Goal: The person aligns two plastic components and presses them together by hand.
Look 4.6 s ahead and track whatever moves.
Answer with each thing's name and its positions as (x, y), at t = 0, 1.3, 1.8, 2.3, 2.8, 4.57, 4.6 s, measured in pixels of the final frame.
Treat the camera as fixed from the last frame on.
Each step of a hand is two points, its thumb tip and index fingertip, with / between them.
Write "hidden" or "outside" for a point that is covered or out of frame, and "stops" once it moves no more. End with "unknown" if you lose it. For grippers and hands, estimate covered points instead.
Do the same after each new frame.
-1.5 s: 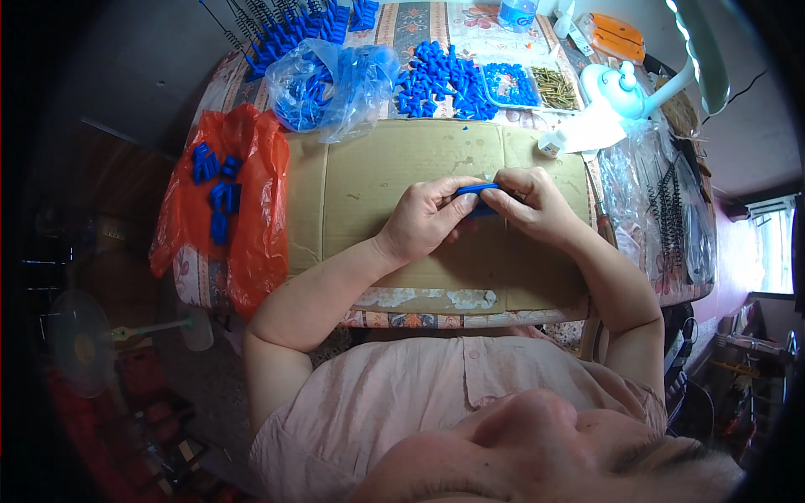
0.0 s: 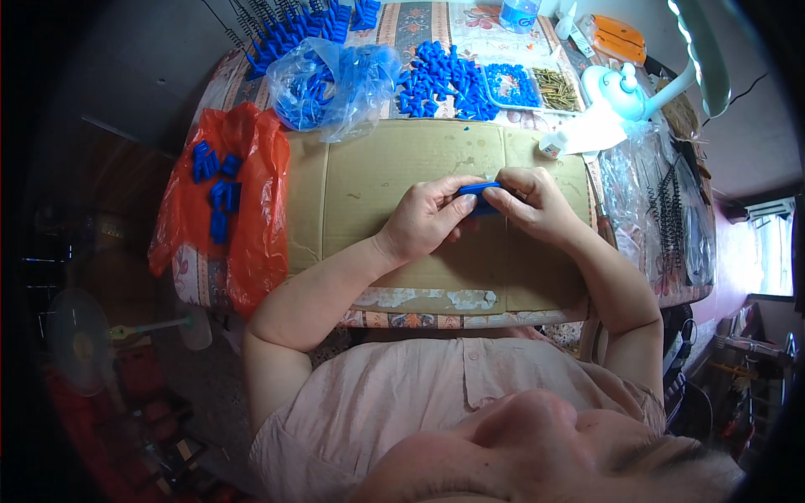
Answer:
blue plastic block with a round hole: (481, 196) (469, 193) (463, 194) (463, 191) (462, 189) (476, 198) (476, 198)
left hand: (471, 201)/(485, 188) (462, 197)/(476, 186) (461, 195)/(472, 186) (457, 195)/(468, 186) (456, 195)/(468, 183) (468, 203)/(480, 188) (468, 203)/(481, 188)

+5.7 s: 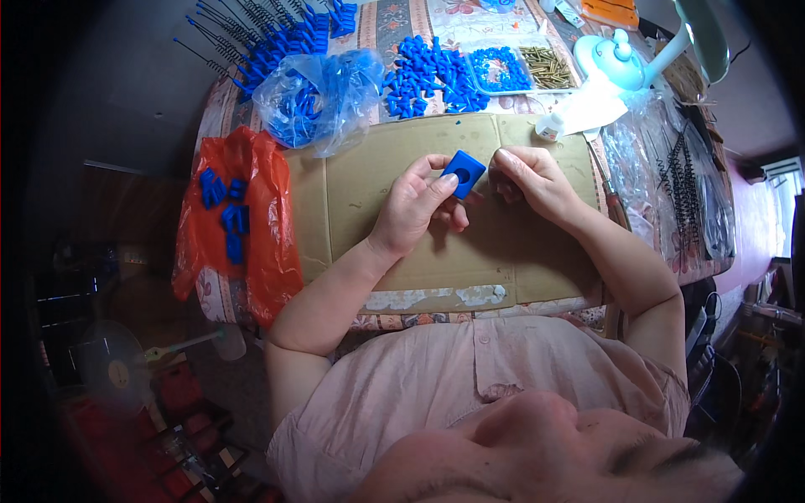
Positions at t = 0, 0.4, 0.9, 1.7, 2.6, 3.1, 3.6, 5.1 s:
blue plastic block with a round hole: (463, 174) (454, 166) (448, 163) (476, 181) (473, 183) (477, 188) stops
left hand: (451, 178)/(462, 167) (436, 166)/(450, 155) (443, 169)/(446, 160) (467, 192)/(469, 176) (457, 179)/(465, 176) (471, 199)/(470, 179) (471, 200)/(468, 183) (473, 202)/(473, 189)
right hand: (498, 153)/(499, 186) (494, 156)/(492, 186) (490, 164)/(492, 188) (483, 182)/(494, 192) (483, 179)/(499, 198) (484, 195)/(501, 200) stops

